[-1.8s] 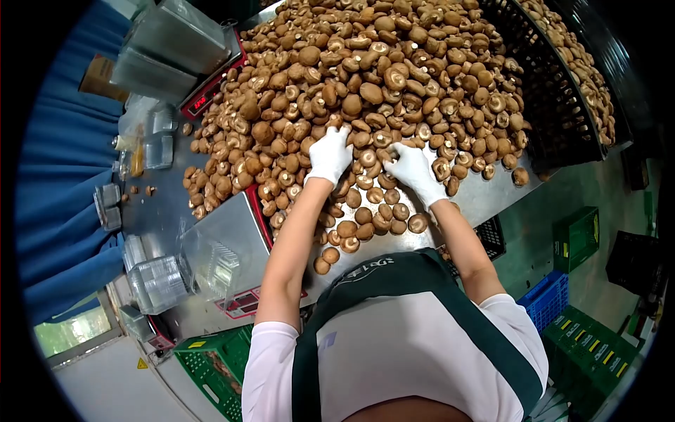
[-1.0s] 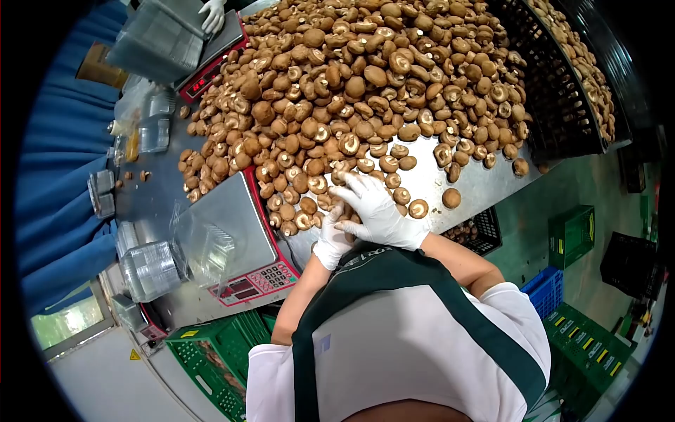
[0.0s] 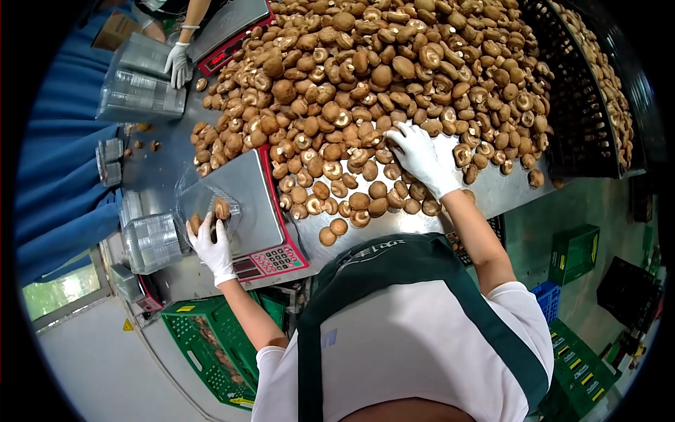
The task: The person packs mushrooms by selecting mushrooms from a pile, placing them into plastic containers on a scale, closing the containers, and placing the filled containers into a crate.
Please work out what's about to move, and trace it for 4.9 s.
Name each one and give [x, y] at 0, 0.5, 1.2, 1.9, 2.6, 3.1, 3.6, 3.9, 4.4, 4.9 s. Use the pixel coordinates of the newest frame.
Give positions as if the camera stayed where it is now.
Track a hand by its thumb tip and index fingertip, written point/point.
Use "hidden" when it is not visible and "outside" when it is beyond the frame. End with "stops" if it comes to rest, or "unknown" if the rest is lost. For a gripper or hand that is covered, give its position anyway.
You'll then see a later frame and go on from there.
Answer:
handful of brown mushrooms: [209, 216] [221, 225] [221, 225] [221, 225] [221, 225] [221, 225] [221, 225] [221, 225] hidden hidden
handful of brown mushrooms: hidden hidden [374, 212] [361, 197] [368, 210] [366, 207] [357, 204] [311, 203] [213, 224] [214, 222]
left hand: [219, 223]/[210, 214] [332, 162]/[325, 139] [353, 169]/[388, 177] [347, 179]/[367, 170] [365, 194]/[377, 177] [356, 188]/[368, 180] [337, 184]/[360, 181] [298, 184]/[311, 179] [205, 220]/[194, 216] [213, 230]/[194, 216]
right hand: [399, 147]/[385, 131] [419, 135]/[420, 109] [378, 185]/[371, 175] [384, 129]/[402, 120] [377, 122]/[387, 113] [377, 182]/[377, 169] [379, 181]/[378, 163] [399, 153]/[407, 149] [407, 137]/[413, 132] [361, 133]/[370, 125]

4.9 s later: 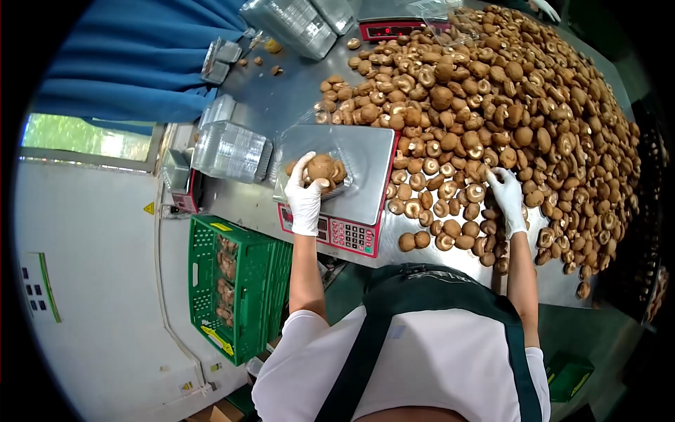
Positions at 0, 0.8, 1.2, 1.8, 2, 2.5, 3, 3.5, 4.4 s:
brown mushroom: hidden [487, 180] [492, 182] [514, 211] [505, 224] [531, 313] hidden hidden hidden
handful of brown mushrooms: hidden [312, 162] [390, 176] [461, 196] [471, 206] [449, 218] [446, 222] [458, 222] [465, 233]
left hand: [330, 177]/[311, 153] [310, 169]/[303, 150] [388, 180]/[386, 159] [461, 199]/[461, 184] [469, 214]/[470, 191] [459, 222]/[464, 211] [457, 224]/[461, 215] [466, 214]/[470, 206] [468, 215]/[475, 217]
right hand: [486, 172]/[493, 170] [484, 186]/[493, 174] [499, 187]/[490, 178] [528, 208]/[515, 186] [504, 210]/[496, 206] [539, 309]/[541, 300] [511, 192]/[516, 183] [489, 183]/[500, 178] [543, 149]/[553, 142]

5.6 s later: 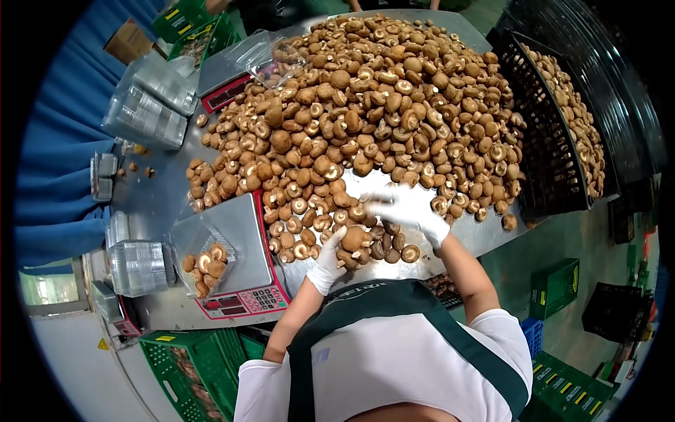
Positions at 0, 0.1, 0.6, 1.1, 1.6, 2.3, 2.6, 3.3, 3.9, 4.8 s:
handful of brown mushrooms: [353, 246] [351, 247] [353, 249] [205, 263] [210, 254] [204, 259] stops
brown mushroom: hidden hidden hidden [403, 164] [479, 234] hidden hidden hidden hidden hidden
large brown mushroom: hidden hidden hidden hidden hidden hidden hidden [322, 245] [340, 268] [323, 272]
few brown mushrooms: hidden hidden hidden hidden hidden hidden hidden hidden [394, 215] [329, 254]
left hand: [338, 227]/[361, 230] [334, 228]/[357, 232] [337, 232]/[359, 237] [189, 264]/[183, 252] [201, 257]/[190, 249] [343, 268]/[340, 244] [329, 258]/[326, 245] [314, 248]/[325, 232] [344, 259]/[352, 246] [318, 259]/[321, 243]
right hand: [368, 214]/[365, 200] [380, 166]/[377, 154] [384, 136]/[380, 128] [411, 161]/[404, 158] [482, 218]/[473, 219] [363, 218]/[357, 208] [396, 190]/[400, 181] [405, 212]/[398, 203] [397, 221]/[401, 214] [341, 242]/[333, 239]

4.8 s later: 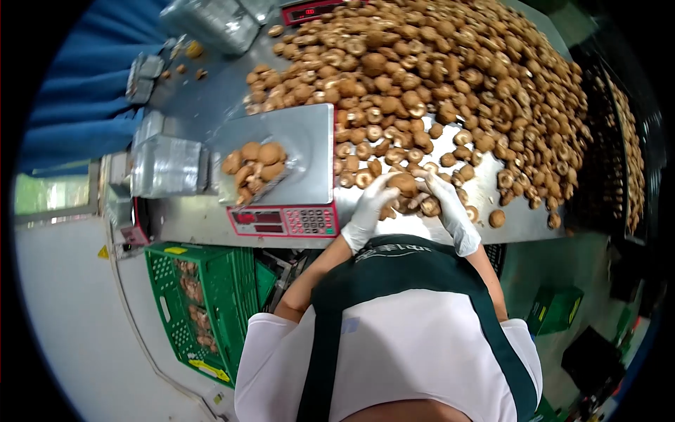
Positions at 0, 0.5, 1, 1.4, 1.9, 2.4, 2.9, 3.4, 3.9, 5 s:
clear plastic clamshell container: [255, 167] [255, 167] [255, 167] [255, 167] [255, 167] [255, 167] [240, 162] [265, 161] [276, 175] [216, 257]
handful of brown mushrooms: [258, 161] [258, 161] [258, 161] [258, 161] [258, 161] [258, 161] [258, 161] [257, 162] [270, 178] [216, 256]
large brown mushroom: [388, 206] [258, 197] [206, 194] [210, 164] [268, 164] [269, 164] [269, 164] [269, 160] [285, 183] hidden
few brown mushrooms: [406, 187] [307, 166] [259, 151] [259, 151] [259, 151] [259, 151] [259, 151] [273, 144] [290, 160] hidden
left hand: [396, 188]/[398, 173] [255, 191]/[251, 175] [182, 194]/[191, 181] [198, 167]/[193, 150] [261, 170]/[246, 147] [185, 157]/[190, 152] [173, 150]/[180, 139] [242, 205]/[242, 198] [251, 223]/[244, 217] [210, 276]/[193, 274]
right hand: [427, 176]/[413, 173] [306, 167]/[307, 153] [260, 129]/[270, 119] [305, 131]/[299, 133] [319, 134]/[314, 136] [378, 116]/[387, 112] [336, 119]/[342, 111] [294, 155]/[295, 154] [312, 184]/[310, 175] [235, 225]/[224, 226]

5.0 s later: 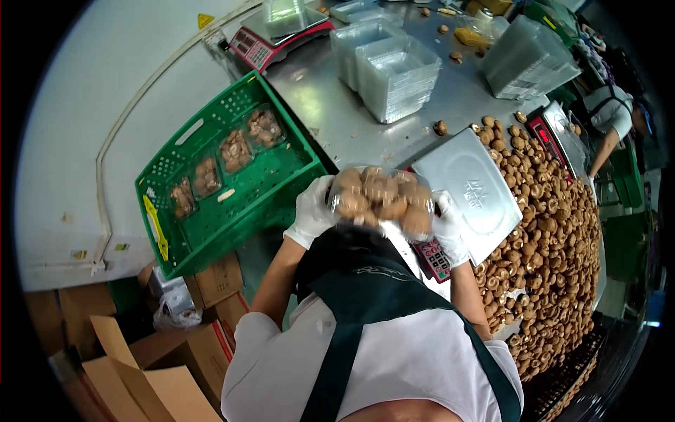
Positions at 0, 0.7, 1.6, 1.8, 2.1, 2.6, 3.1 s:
clear plastic clamshell container: [382, 200] [499, 212] [513, 213] [512, 217] [510, 218] [513, 205] [513, 205]
handful of brown mushrooms: [380, 198] [503, 209] [516, 214] [510, 219] [509, 220] [493, 207] [493, 201]
left hand: [352, 203]/[337, 179] [474, 225]/[502, 191] [494, 229]/[517, 211] [508, 205]/[527, 192] [518, 205]/[536, 186] [482, 192]/[490, 181] [485, 193]/[491, 181]
right hand: [426, 205]/[428, 199] [496, 249]/[503, 241] [504, 239]/[512, 234] [500, 240]/[506, 238] [508, 244]/[511, 242] [496, 213]/[501, 205] [490, 212]/[495, 207]

